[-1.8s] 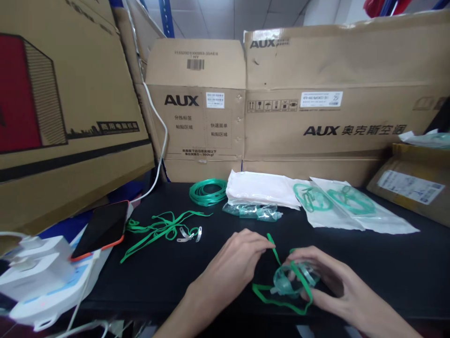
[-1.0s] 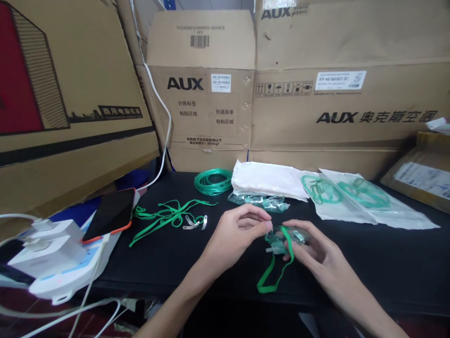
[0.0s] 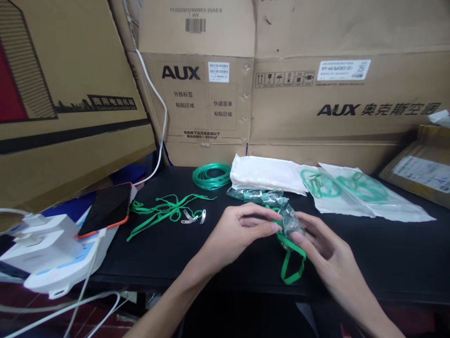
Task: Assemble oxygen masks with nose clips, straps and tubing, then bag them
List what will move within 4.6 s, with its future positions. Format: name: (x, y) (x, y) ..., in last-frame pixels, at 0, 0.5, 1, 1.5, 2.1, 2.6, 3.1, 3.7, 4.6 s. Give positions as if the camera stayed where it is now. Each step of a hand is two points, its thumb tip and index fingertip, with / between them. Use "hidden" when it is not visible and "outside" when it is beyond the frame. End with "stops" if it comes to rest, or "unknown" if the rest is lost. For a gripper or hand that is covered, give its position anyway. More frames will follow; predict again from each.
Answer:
clear oxygen mask with green strap: (290, 223) (289, 226) (290, 224) (281, 225) (283, 222) (282, 224) (283, 225) (290, 224) (302, 236)
left hand: (283, 228)/(282, 219) (282, 229)/(281, 222) (282, 229)/(285, 232) (281, 233)/(280, 244) (284, 244)/(290, 235) (277, 238)/(283, 229) (281, 245)/(289, 236) (279, 236)/(287, 230) (235, 254)/(243, 257)
right hand: (291, 232)/(290, 217) (288, 235)/(295, 221) (290, 233)/(291, 218) (287, 243)/(285, 241) (289, 238)/(287, 243) (299, 231)/(299, 238) (290, 237)/(289, 243) (318, 224)/(307, 215) (309, 253)/(286, 243)

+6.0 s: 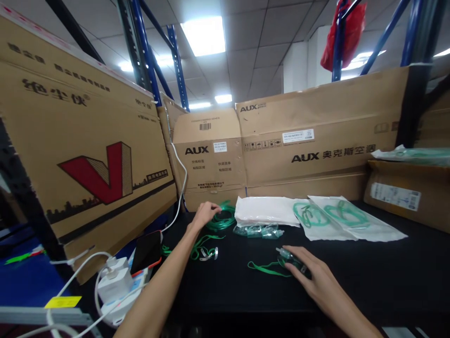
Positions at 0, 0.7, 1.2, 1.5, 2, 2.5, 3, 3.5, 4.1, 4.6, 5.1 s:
clear oxygen mask with green strap: (290, 259) (302, 256) (309, 247) (296, 236) (296, 236) (296, 236) (292, 237) (303, 238) (310, 247) (321, 252) (361, 222)
coil of green tubing: (221, 214) (232, 185) (272, 274) (273, 274) (269, 277) (259, 272) stops
left hand: (222, 210)/(220, 206) (226, 202)/(230, 198) (239, 274)/(251, 270) (227, 266)/(242, 272) (236, 273)/(240, 279) (255, 283)/(258, 285) (257, 283)/(261, 287) (258, 283)/(260, 286) (261, 280)/(263, 283) stops
right hand: (288, 262)/(281, 250) (300, 256)/(294, 246) (309, 246)/(303, 233) (267, 240)/(266, 241) (259, 244)/(256, 237) (263, 266)/(262, 265) (291, 240)/(291, 230) (304, 243)/(300, 223) (314, 252)/(311, 230) (315, 251)/(315, 242) (365, 211)/(362, 216)

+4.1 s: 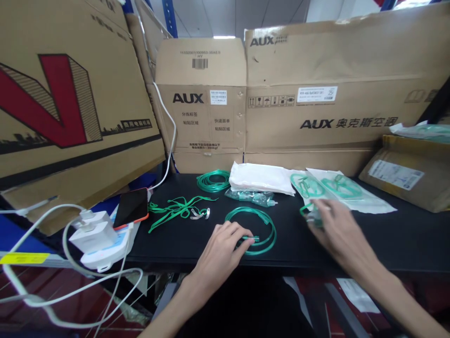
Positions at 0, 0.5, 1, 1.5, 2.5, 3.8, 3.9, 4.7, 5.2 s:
clear oxygen mask with green strap: (315, 215) (325, 221) (373, 195) (284, 230) (285, 228) (274, 233) stops
left hand: (252, 240)/(253, 242) (252, 241)/(252, 242) (252, 241)/(252, 242) (250, 242)/(253, 242) (245, 237)/(258, 230) (250, 240)/(256, 241) (251, 241)/(256, 242) (254, 243)/(257, 247) (252, 242)/(258, 240)
right hand: (310, 219)/(310, 199) (311, 219)/(311, 210) (377, 185)/(371, 189) (277, 240)/(275, 225) (277, 243)/(274, 227) (269, 251)/(265, 236) (269, 252)/(266, 236) (270, 256)/(267, 238) (268, 252)/(266, 240)

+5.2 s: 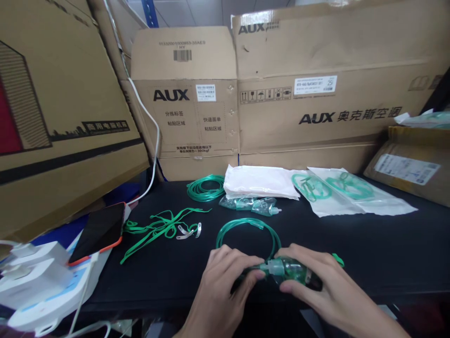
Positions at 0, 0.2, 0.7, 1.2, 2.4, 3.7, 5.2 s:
right hand: (277, 281)/(273, 262) (279, 283)/(273, 262) (281, 283)/(275, 270) (282, 283)/(275, 260) (281, 281)/(275, 271) (283, 288)/(274, 261) (281, 282)/(278, 271)

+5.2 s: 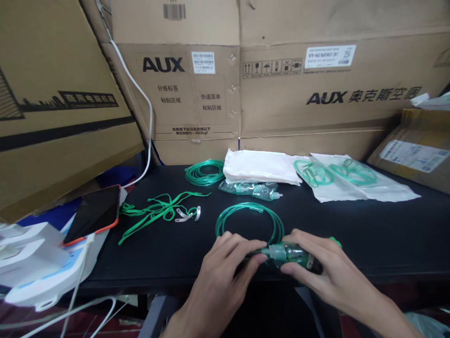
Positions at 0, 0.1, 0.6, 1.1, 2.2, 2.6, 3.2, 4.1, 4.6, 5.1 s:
left hand: (258, 254)/(269, 248) (257, 254)/(266, 247) (260, 258)/(269, 257) (261, 258)/(270, 257) (259, 257)/(264, 261) (260, 255)/(265, 261) (257, 252)/(271, 252) (261, 252)/(267, 259) (258, 250)/(263, 261) (256, 250)/(264, 262)
right hand: (281, 263)/(278, 253) (280, 264)/(279, 254) (281, 267)/(283, 268) (280, 266)/(284, 269) (287, 275)/(274, 245) (284, 273)/(273, 258) (279, 260)/(282, 263) (285, 270)/(279, 246) (279, 268)/(275, 250) (276, 266)/(275, 261)

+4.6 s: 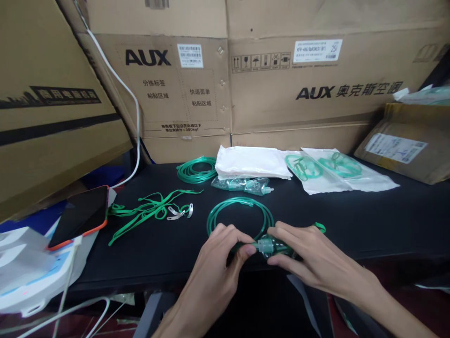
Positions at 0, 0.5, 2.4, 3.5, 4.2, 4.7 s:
clear oxygen mask with green strap: (276, 247) (276, 248) (302, 214) (285, 240) (258, 215) (248, 242)
coil of green tubing: (240, 223) (240, 221) (290, 258) (277, 286) (281, 274) (280, 301)
left hand: (248, 243)/(254, 253) (246, 243)/(254, 254) (259, 194)/(259, 198) (271, 234)/(281, 222) (247, 205)/(241, 207) (241, 291)/(256, 289)
right hand: (268, 259)/(265, 242) (265, 257)/(265, 252) (312, 264)/(311, 280) (283, 286)/(273, 269) (299, 286)/(285, 288) (296, 308)/(290, 332)

